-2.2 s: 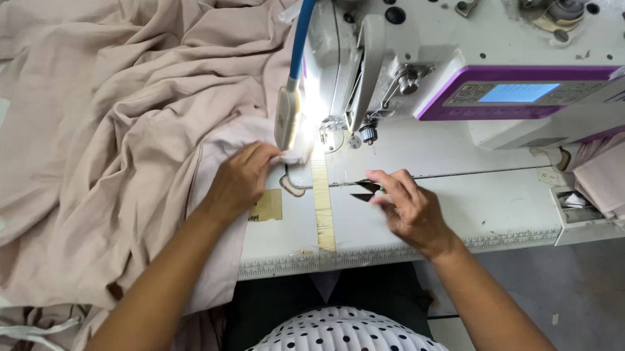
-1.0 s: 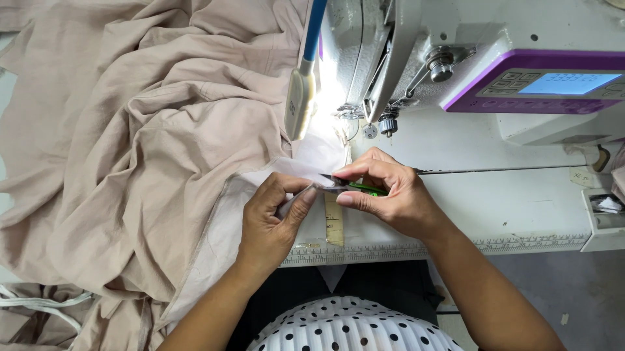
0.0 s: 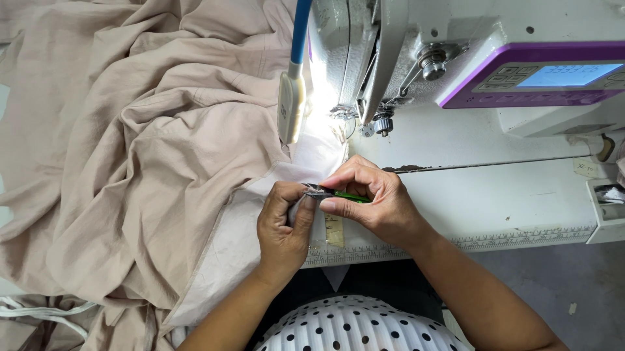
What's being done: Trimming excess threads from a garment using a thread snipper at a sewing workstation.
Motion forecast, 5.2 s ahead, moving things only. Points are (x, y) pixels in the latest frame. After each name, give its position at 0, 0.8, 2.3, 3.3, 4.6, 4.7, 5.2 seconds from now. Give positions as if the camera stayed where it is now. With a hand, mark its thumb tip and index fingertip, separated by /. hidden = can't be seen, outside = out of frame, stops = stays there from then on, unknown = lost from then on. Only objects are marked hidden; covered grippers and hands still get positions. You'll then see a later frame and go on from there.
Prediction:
green thread snipper: (342, 194) (351, 180) (343, 197) (349, 197) (364, 190) (365, 184) (352, 197)
beige garment with pale lining: (156, 156) (158, 157) (164, 155) (163, 150) (160, 146) stops
right hand: (319, 206)/(321, 186) (344, 188)/(342, 175) (322, 208)/(326, 191) (327, 209)/(329, 187) (335, 191)/(336, 180) (343, 189)/(346, 171) (325, 200)/(329, 189)

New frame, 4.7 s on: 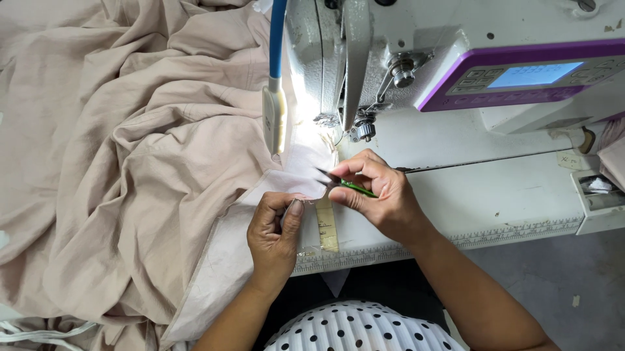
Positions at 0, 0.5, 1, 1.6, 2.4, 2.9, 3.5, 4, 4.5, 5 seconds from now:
green thread snipper: (352, 186) (340, 200) (340, 201) (395, 173) (413, 165) (413, 165) (413, 165) (399, 167) (373, 232) (346, 238)
beige garment with pale lining: (148, 161) (151, 160) (151, 158) (131, 166) (153, 180) (165, 184) (173, 189) (183, 200) (194, 208) (197, 204)
left hand: (300, 203)/(302, 204) (305, 204)/(305, 205) (289, 199)/(292, 199) (193, 212)/(191, 209) (315, 297)/(321, 294) (308, 211)/(287, 173) (288, 212)/(284, 182) (344, 297)/(328, 251) (315, 279)/(328, 256) (313, 281)/(329, 257)
right hand: (332, 192)/(333, 175) (314, 205)/(318, 194) (315, 204)/(317, 190) (378, 176)/(394, 160) (319, 199)/(315, 173) (323, 212)/(323, 176) (332, 199)/(327, 175) (392, 178)/(393, 153) (364, 251)/(364, 214) (346, 243)/(346, 226)

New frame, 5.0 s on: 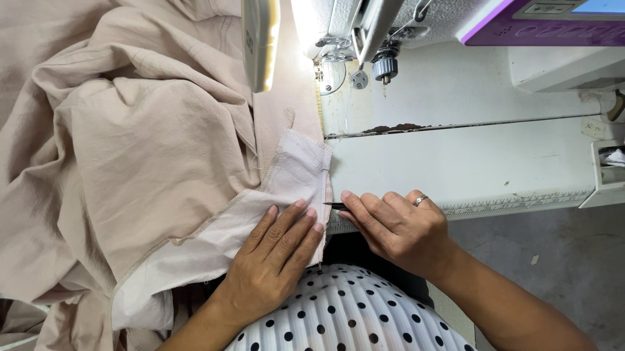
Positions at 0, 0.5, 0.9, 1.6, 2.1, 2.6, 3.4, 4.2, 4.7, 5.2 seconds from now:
green thread snipper: (346, 207) (365, 198) (345, 194) (345, 192) (418, 151) (441, 138) stops
beige garment with pale lining: (156, 156) (156, 152) (153, 150) (143, 145) (62, 91) (99, 137) (84, 132) (67, 126) (38, 139) (16, 113)
left hand: (303, 254)/(322, 227) (297, 257)/(318, 230) (295, 256)/(317, 231) (295, 260)/(315, 235) (270, 264)/(291, 247) (324, 296)/(335, 293) (257, 121)/(285, 92) (289, 255)/(305, 234) (260, 187)/(294, 173) (260, 214)/(278, 200)
right hand: (343, 211)/(345, 193) (356, 200)/(363, 180) (342, 199)/(346, 181) (340, 197)/(344, 179) (399, 156)/(412, 130) (292, 204)/(290, 159) (298, 177)/(320, 136) (314, 167)/(302, 148) (293, 203)/(286, 191) (297, 214)/(291, 202)

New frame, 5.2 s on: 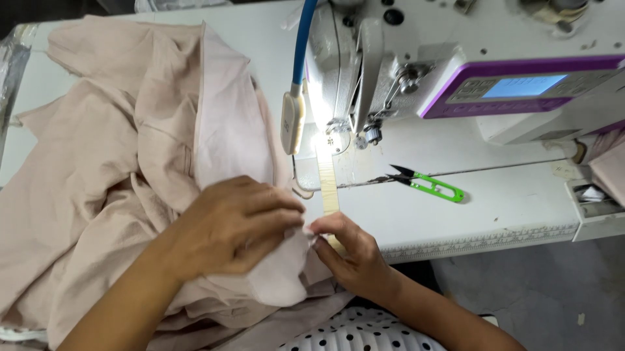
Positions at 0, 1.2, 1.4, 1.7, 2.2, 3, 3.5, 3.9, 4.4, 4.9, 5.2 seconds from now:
beige garment with pale lining: (156, 175) (153, 200) (160, 201) (164, 199) (163, 199) (168, 196) (172, 198) (182, 195) (171, 210) (167, 219) (182, 216)
left hand: (290, 236)/(303, 227) (281, 211)/(283, 197) (280, 206)/(277, 204) (299, 200)/(300, 196) (302, 202)/(305, 183) (308, 193)/(311, 186) (297, 170)/(294, 166) (283, 180)/(283, 177) (230, 290)/(241, 251) (278, 271)/(285, 267) (318, 266)/(318, 255)
right hand: (316, 242)/(311, 232) (301, 241)/(303, 231) (323, 236)/(328, 230) (338, 225)/(340, 217) (322, 231)/(324, 228) (328, 222)/(336, 217) (321, 223)/(329, 194) (325, 241)/(325, 239) (308, 272)/(317, 272) (311, 290)/(311, 282) (353, 273)/(354, 266)

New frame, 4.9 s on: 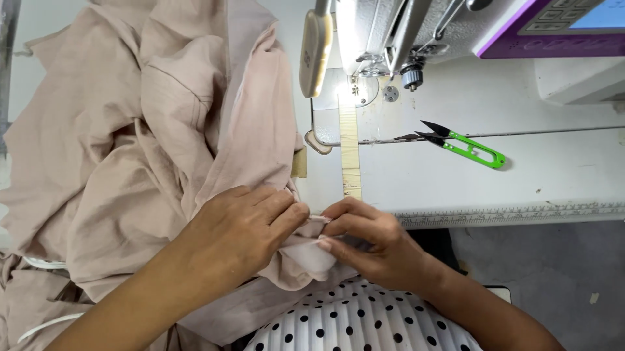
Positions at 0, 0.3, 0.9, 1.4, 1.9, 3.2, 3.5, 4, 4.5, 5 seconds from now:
beige garment with pale lining: (171, 156) (187, 154) (208, 144) (188, 147) (202, 143) stops
left hand: (292, 222)/(299, 218) (335, 220)/(336, 209) (336, 234)/(352, 224) (350, 219)/(327, 204) (343, 209)/(338, 207) (344, 209)/(327, 210) (345, 206)/(330, 208) (343, 205)/(328, 208) (348, 204)/(328, 207) (350, 200)/(340, 202)
right hand: (326, 245)/(326, 236) (375, 231)/(376, 223) (382, 215)/(383, 210) (377, 216)/(381, 210) (370, 219)/(376, 215) (369, 214)/(379, 216) (370, 211)/(381, 215) (368, 209)/(379, 215) (367, 206)/(377, 218) (366, 204)/(375, 213)

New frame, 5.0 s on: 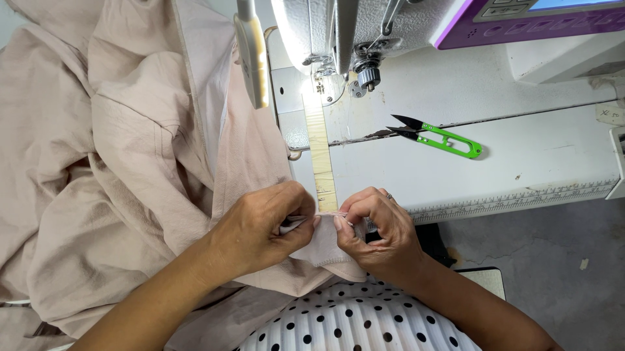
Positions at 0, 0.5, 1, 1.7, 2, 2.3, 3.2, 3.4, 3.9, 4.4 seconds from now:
beige garment with pale lining: (148, 171) (148, 174) (130, 170) (152, 138) (163, 124) (160, 111) (165, 99) (165, 98) (167, 78) (167, 76)
left hand: (318, 216)/(307, 220) (305, 204)/(306, 206) (271, 235)/(275, 223) (311, 111)/(303, 105) (310, 111)/(308, 104) (311, 109)/(306, 104) (302, 106)/(283, 100) (302, 99)/(283, 92) (294, 71)/(275, 61) (281, 58)/(274, 42)
right hand: (337, 216)/(348, 225) (337, 210)/(328, 189) (300, 233)/(296, 225) (320, 132)/(320, 115) (322, 140)/(316, 128) (317, 141)/(308, 121) (321, 143)/(312, 123) (318, 140)/(313, 119) (312, 115)/(313, 93) (318, 114)/(321, 103)

